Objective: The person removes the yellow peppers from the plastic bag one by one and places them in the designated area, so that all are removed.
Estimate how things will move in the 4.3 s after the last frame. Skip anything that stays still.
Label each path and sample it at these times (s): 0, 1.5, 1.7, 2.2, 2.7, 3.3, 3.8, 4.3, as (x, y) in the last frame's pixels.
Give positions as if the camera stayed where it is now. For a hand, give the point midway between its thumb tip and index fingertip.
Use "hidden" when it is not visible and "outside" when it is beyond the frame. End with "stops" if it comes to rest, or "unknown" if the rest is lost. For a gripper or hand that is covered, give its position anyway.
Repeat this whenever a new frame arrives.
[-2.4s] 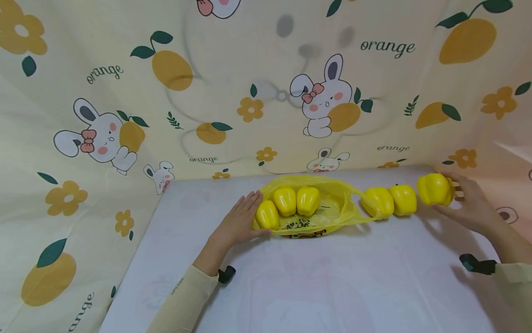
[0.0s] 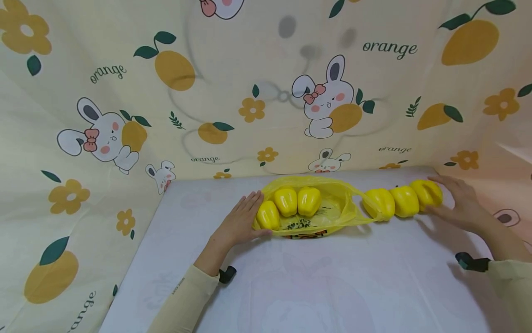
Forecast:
right hand: (429, 192) (353, 198) (343, 200) (330, 199) (320, 199) (316, 200) stops

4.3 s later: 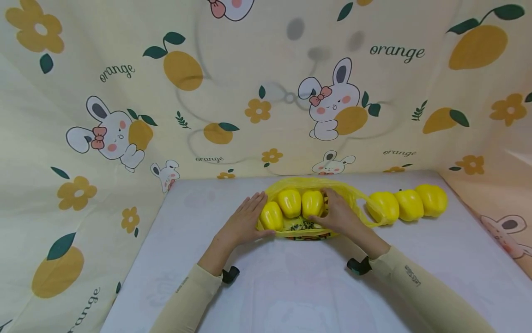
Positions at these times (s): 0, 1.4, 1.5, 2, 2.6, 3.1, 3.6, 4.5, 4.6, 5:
yellow pepper: (313, 204) (332, 201) (336, 202) (356, 204) (381, 201) (399, 207) (407, 212) (406, 230) (406, 231) (405, 238)
right hand: (320, 204) (341, 202) (345, 203) (364, 204) (391, 202) (411, 208) (420, 214) (417, 229) (418, 230) (416, 235)

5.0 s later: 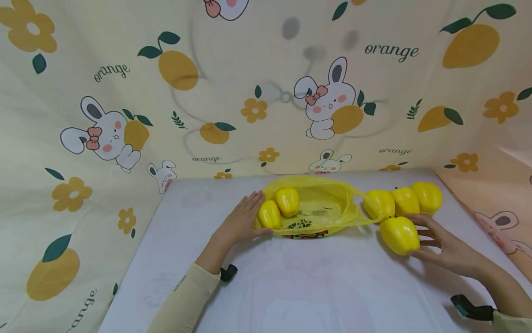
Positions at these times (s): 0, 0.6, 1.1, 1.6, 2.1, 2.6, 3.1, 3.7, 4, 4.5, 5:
right hand: (412, 232) (409, 233) (408, 233) (409, 232) (411, 216) (383, 204) (345, 203) (317, 202) (308, 201) (298, 199) (295, 198)

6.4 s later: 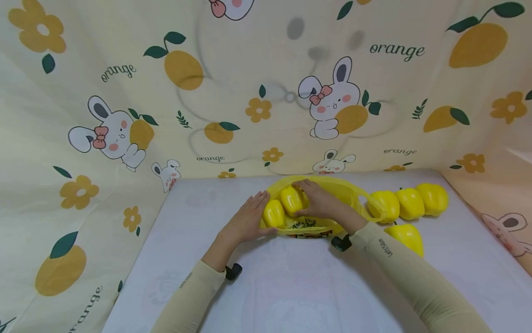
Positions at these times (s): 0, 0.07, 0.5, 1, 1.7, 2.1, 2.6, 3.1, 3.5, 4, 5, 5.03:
yellow pepper: (291, 201) (291, 201) (295, 204) (306, 202) (329, 198) (346, 198) (373, 198) (394, 198) (413, 202) (427, 209) (436, 228) (436, 229)
right hand: (298, 200) (299, 200) (302, 202) (314, 202) (338, 199) (354, 200) (381, 201) (405, 201) (423, 205) (436, 209) (445, 231) (445, 231)

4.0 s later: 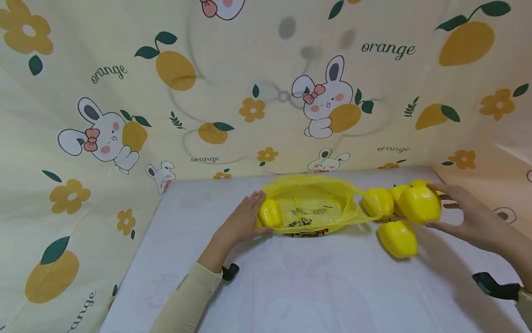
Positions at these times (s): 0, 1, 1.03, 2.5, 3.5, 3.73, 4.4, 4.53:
yellow pepper: (420, 205) (428, 225) (428, 226) (429, 233) stops
right hand: (429, 206) (438, 226) (438, 227) (430, 218) (358, 206) (342, 207) (306, 207) (301, 208)

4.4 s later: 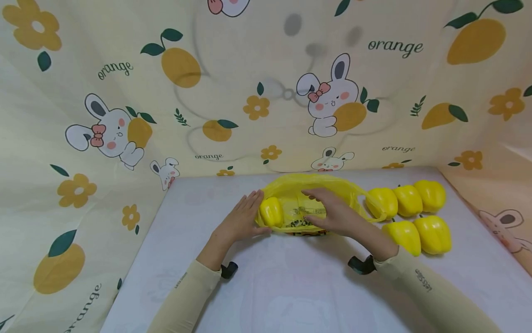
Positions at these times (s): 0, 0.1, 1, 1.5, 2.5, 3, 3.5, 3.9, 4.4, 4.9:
yellow pepper: (271, 212) (271, 212) (271, 212) (271, 212) (272, 211) (275, 210) (289, 206) (306, 201) (328, 199) (353, 196)
right hand: (309, 206) (304, 207) (285, 209) (281, 210) (281, 212) (285, 210) (299, 205) (317, 201) (339, 199) (365, 196)

